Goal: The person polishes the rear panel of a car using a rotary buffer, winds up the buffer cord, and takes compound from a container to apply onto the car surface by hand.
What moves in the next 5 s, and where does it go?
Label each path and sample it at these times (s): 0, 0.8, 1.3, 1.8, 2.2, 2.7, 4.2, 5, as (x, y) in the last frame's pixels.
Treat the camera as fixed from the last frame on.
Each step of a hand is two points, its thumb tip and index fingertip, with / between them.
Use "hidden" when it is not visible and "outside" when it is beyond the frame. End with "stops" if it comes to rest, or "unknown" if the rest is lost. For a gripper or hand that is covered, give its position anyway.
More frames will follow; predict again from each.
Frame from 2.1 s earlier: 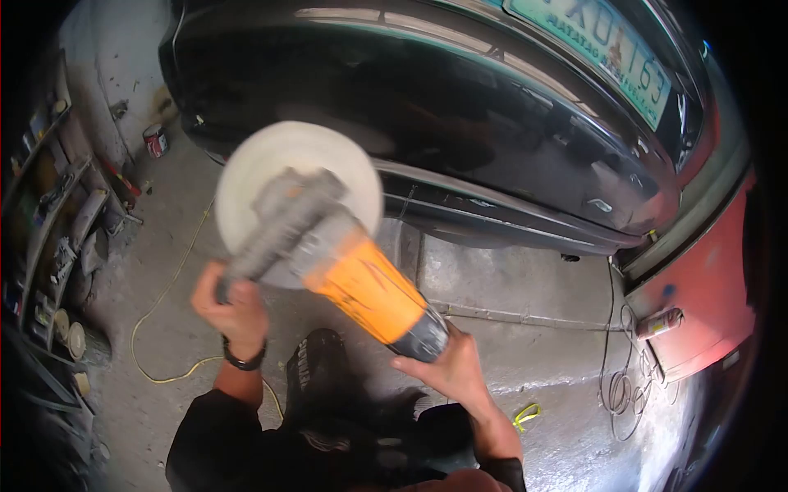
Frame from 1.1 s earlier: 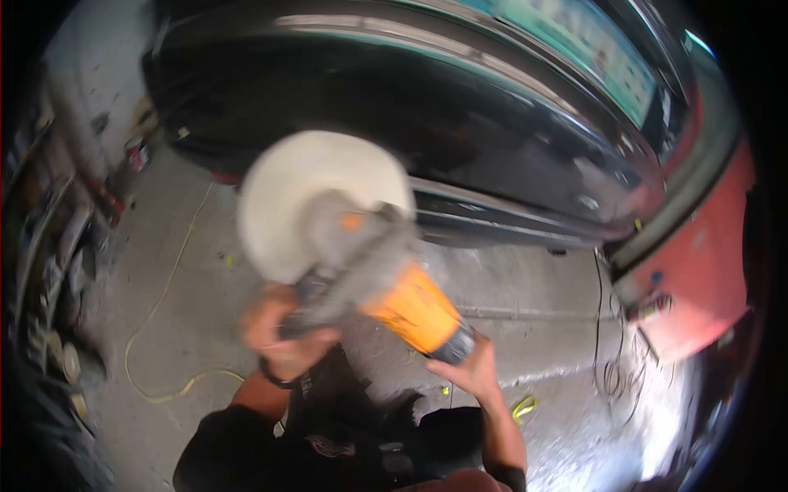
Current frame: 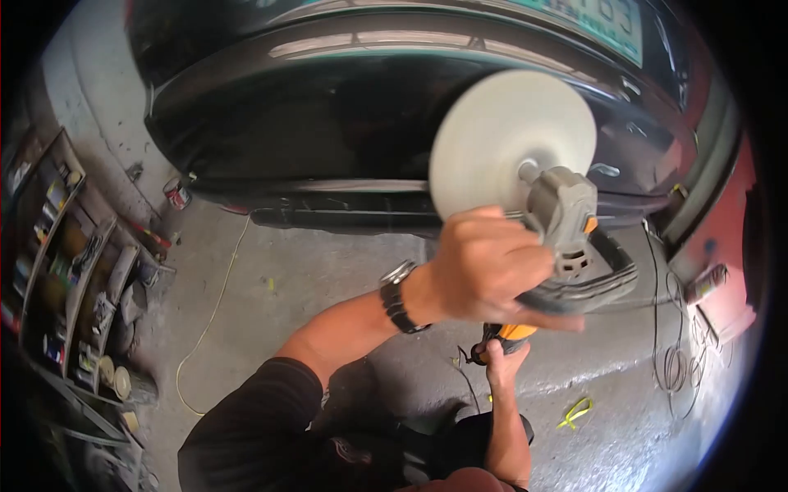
orange rotary buffer with white pad: (552, 228) (382, 228) (558, 221) (348, 227) (421, 209) (566, 223) (460, 202) (344, 226)
left hand: (566, 316)/(520, 276) (358, 338)/(298, 285) (588, 294)/(559, 253) (280, 332)/(249, 283) (386, 317)/(310, 253) (587, 295)/(554, 263) (383, 290)/(349, 270) (332, 326)/(264, 299)
right hand: (487, 337)/(492, 332) (402, 336)/(425, 298) (484, 327)/(493, 306) (397, 334)/(425, 294) (437, 341)/(461, 297) (495, 334)/(502, 321) (446, 328)/(467, 316) (365, 322)/(383, 286)

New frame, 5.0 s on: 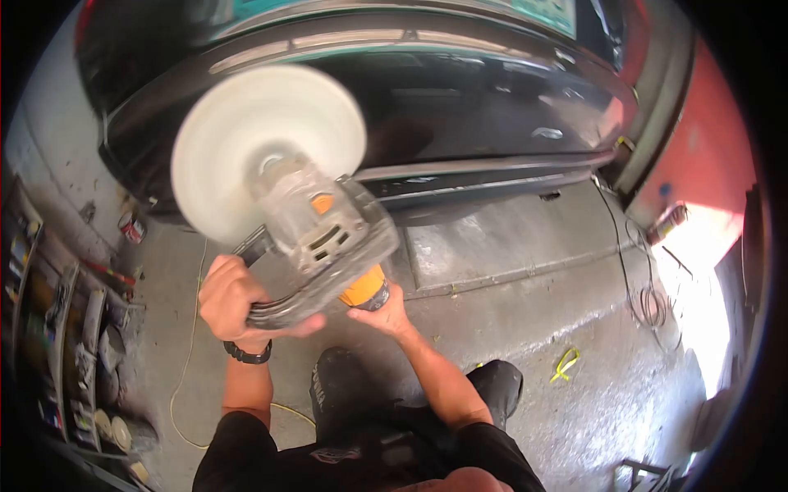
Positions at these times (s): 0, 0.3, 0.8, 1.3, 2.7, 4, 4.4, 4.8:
orange rotary buffer with white pad: (314, 221) (461, 183) (365, 189) (247, 229) (567, 303) (294, 214) (159, 361) (158, 474)
left hand: (328, 311)/(256, 301) (503, 260)/(460, 244) (397, 285)/(316, 261) (199, 322)/(174, 293) (609, 333)/(585, 309) outside/(295, 89) (166, 326)/(166, 353) (136, 433)/(145, 456)
right hand: (348, 311)/(356, 276) (397, 285)/(393, 267) (350, 294)/(361, 264) (316, 311)/(332, 270) (492, 383)/(467, 373) (538, 354)/(510, 413) (634, 362)/(589, 397) (628, 430)/(585, 455)

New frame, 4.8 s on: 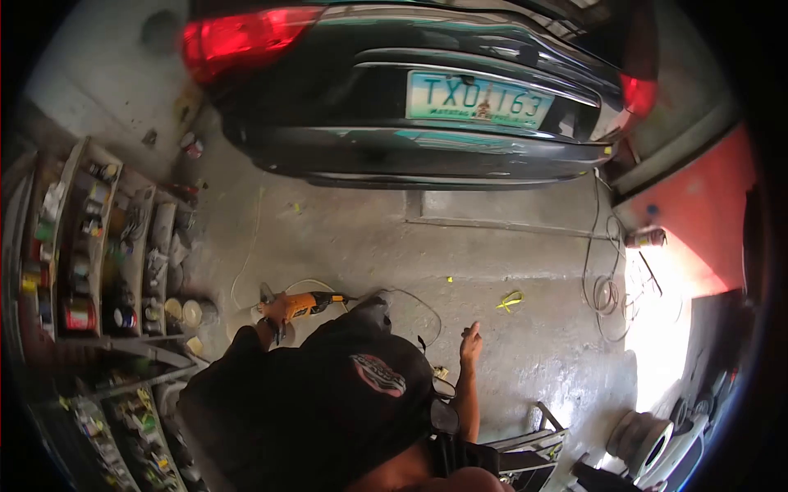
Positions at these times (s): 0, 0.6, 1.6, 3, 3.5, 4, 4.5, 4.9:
orange rotary buffer with white pad: (293, 306) (284, 373) (301, 368) (319, 412) (344, 413) (424, 408) (461, 388) (478, 411)
left hand: (286, 289)/(286, 300) (262, 350)/(267, 368) (299, 351)/(296, 362) (299, 406)/(308, 407) (327, 397)/(329, 411) (415, 389)/(414, 402) (474, 370)/(469, 381) (500, 393)/(491, 404)
right hand: (477, 322)/(465, 330) (468, 414)/(452, 415) (403, 439)/(397, 447) (430, 475)/(436, 485) (423, 490)/outside (500, 470)/(500, 474) (540, 423)/(550, 421) (559, 415)/(571, 409)

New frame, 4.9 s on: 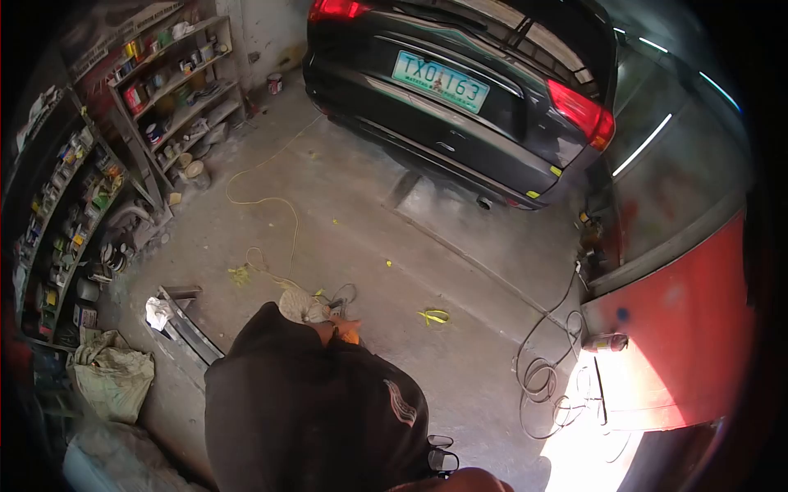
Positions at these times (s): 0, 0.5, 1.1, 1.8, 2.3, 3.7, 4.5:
orange rotary buffer with white pad: (332, 326) (360, 354) (368, 355) (362, 356) (369, 362) (395, 281) (435, 259)
small round compound container: hidden (452, 470) (428, 472) (437, 465) (434, 468) (466, 261) (489, 221)
left hand: (363, 321)/(349, 332) (366, 341)/(364, 354) (373, 345)/(370, 357) (376, 353)/(371, 358) (370, 368)/(371, 366) (422, 269)/(422, 279) (445, 233)/(438, 246)
right hand: (417, 405)/(437, 415) (447, 448)/(463, 462) (419, 457)/(430, 475) (428, 459)/(438, 477) (426, 460)/(433, 477) (432, 297)/(429, 257) (460, 270)/(458, 255)

